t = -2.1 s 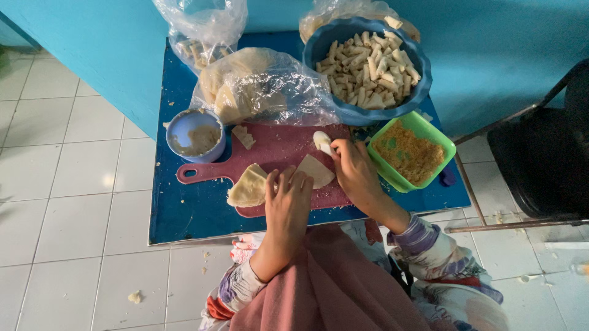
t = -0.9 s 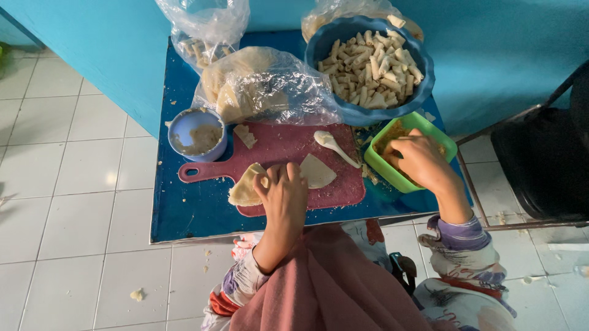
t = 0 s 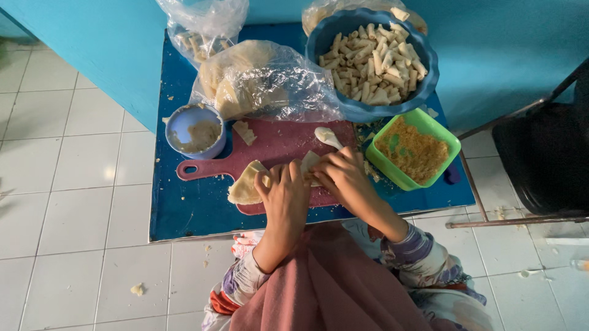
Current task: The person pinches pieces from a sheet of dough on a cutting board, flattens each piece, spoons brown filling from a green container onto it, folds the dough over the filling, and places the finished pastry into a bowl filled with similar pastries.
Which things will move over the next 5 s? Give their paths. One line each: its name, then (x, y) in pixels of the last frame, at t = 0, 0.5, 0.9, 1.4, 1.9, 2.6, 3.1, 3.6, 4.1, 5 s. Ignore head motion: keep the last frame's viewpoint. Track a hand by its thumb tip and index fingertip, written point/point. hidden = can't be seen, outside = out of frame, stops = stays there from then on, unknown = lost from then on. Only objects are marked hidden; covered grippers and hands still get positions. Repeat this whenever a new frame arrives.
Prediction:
stack of triangular dough sheets: (246, 185) (246, 185) (246, 185) (246, 185) (246, 185) (246, 185) (246, 185) (246, 185) (263, 180) (262, 184)
dough wrapper piece: (310, 166) (316, 169) (313, 166) (312, 168) (311, 162) (312, 158) (312, 158) (303, 153) (358, 90) hidden
left hand: (308, 180)/(298, 164) (306, 182)/(306, 171) (305, 179)/(306, 170) (309, 183)/(309, 175) (310, 167)/(303, 168) (309, 173)/(310, 162) (305, 177)/(308, 163) (280, 173)/(282, 147) (270, 181)/(264, 173) (260, 176)/(254, 169)
right hand: (315, 175)/(315, 169) (327, 173)/(332, 168) (320, 178)/(320, 163) (318, 194)/(316, 177) (319, 171)/(317, 167) (319, 175)/(316, 163) (324, 175)/(317, 159) (318, 161)/(309, 140) (358, 100)/(365, 74) (286, 192)/(274, 179)

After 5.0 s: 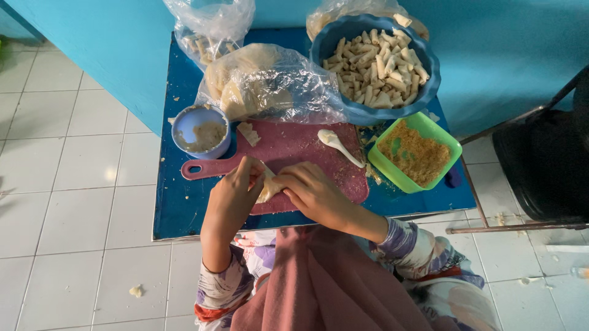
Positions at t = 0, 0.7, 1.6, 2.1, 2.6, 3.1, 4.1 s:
white plastic spoon: (337, 145) (337, 145) (337, 145) (337, 145) (331, 141) (324, 154) (330, 153)
stack of triangular dough sheets: (265, 185) (263, 177) (269, 181) (268, 188) (252, 185) stops
dough wrapper piece: hidden (262, 169) (268, 173) (270, 170) (312, 163) (318, 172) (319, 171)
left hand: (263, 177)/(257, 170) (272, 188)/(262, 178) (265, 178)/(260, 174) (261, 160)/(256, 149) (319, 176)/(325, 160) (318, 196)/(325, 178) (319, 199)/(326, 179)
right hand: (288, 194)/(277, 180) (293, 198)/(275, 185) (292, 194)/(278, 182) (291, 193)/(277, 187) (342, 152)/(337, 134) (337, 166)/(331, 156) (345, 167)/(330, 154)

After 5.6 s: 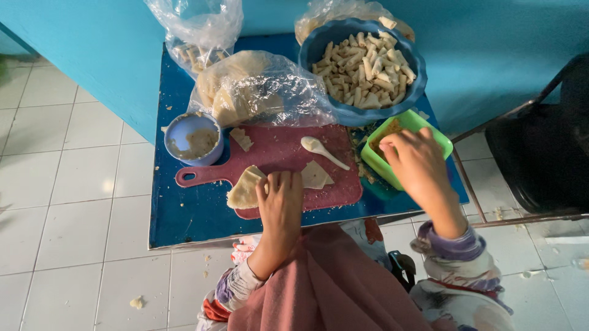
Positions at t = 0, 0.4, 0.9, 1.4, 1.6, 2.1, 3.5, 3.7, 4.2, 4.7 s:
left hand: (296, 190)/(295, 180) (304, 182)/(296, 178) (303, 183)/(300, 174) (300, 189)/(300, 179) (305, 186)/(298, 177) (301, 185)/(298, 171) (310, 191)/(308, 179) (308, 193)/(310, 183) (310, 185)/(305, 181) (310, 174)/(305, 172)
right hand: (383, 148)/(386, 147) (391, 164)/(388, 159) (399, 147)/(401, 149) (309, 181)/(313, 178) (311, 188)/(306, 178) (325, 177)/(329, 172) (316, 187)/(317, 178) (317, 196)/(317, 183) (315, 196)/(314, 176) (318, 179)/(318, 173)

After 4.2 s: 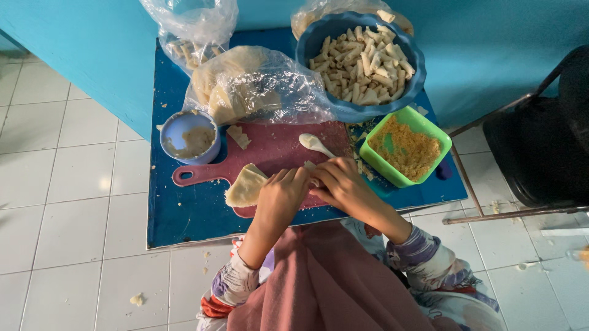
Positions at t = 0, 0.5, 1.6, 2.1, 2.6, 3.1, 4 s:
stack of triangular dough sheets: (245, 187) (245, 187) (245, 187) (245, 187) (245, 187) (245, 187) (260, 184)
dough wrapper piece: (311, 172) (311, 171) (311, 172) (310, 170) (307, 170) (305, 169) (333, 160)
left hand: (308, 182)/(303, 178) (309, 171)/(304, 170) (303, 182)/(305, 174) (306, 179)/(304, 169) (304, 179)/(303, 171) (276, 173)/(277, 158) (261, 190)/(249, 170)
right hand: (314, 193)/(313, 173) (317, 176)/(317, 170) (318, 178)/(314, 168) (315, 181)/(310, 170) (317, 174)/(312, 164) (310, 175)/(306, 165) (342, 155)/(320, 148)

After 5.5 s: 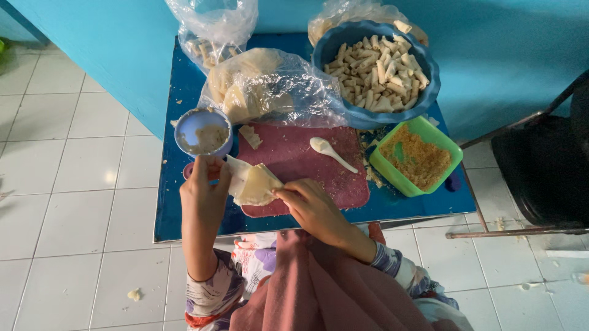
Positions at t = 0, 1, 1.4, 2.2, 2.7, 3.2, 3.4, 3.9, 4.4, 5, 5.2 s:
dough wrapper piece: (237, 172) (321, 165) (317, 173) (325, 172) (326, 174) (326, 174) (326, 174) (319, 174) stops
left hand: (226, 166)/(218, 164) (326, 174)/(323, 171) (324, 194)/(327, 179) (314, 188)/(317, 175) (306, 177)/(305, 173) (305, 179)/(307, 171) (306, 180)/(306, 171) (306, 183)/(304, 173) (314, 187)/(306, 166) (314, 179)/(309, 170) (317, 181)/(312, 168)
right hand: (289, 204)/(276, 191) (347, 162)/(338, 146) (345, 177)/(327, 161) (337, 162)/(333, 152) (392, 163)/(382, 148) (391, 156)/(394, 153) (395, 147)/(400, 148) (323, 183)/(320, 173) (333, 175)/(337, 170) (327, 179)/(333, 174) (327, 179)/(330, 169)

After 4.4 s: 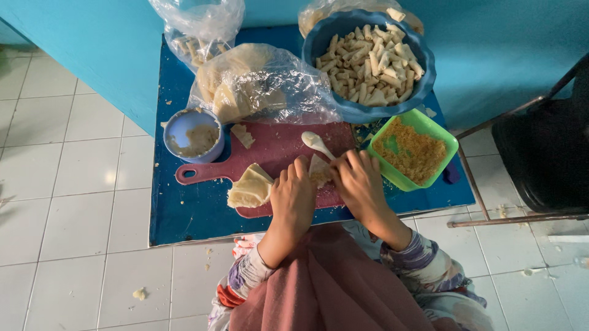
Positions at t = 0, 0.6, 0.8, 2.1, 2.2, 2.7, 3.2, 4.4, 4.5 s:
dough wrapper piece: (319, 170) (316, 170) (316, 168) (315, 166) (315, 165) (316, 165) (314, 160) (306, 154) (304, 153)
left hand: (311, 183)/(302, 163) (311, 175)/(305, 166) (314, 177)/(308, 164) (314, 182)/(310, 180) (313, 177)/(307, 176) (308, 175)/(309, 166) (308, 173)/(308, 167) (292, 169)/(288, 143) (275, 176)/(272, 150)
right hand: (330, 171)/(333, 166) (323, 175)/(329, 170) (323, 175)/(326, 165) (321, 179)/(319, 172) (322, 186)/(321, 174) (322, 177)/(318, 168) (320, 171)/(320, 165) (319, 163)/(313, 148) (314, 157)/(310, 144)

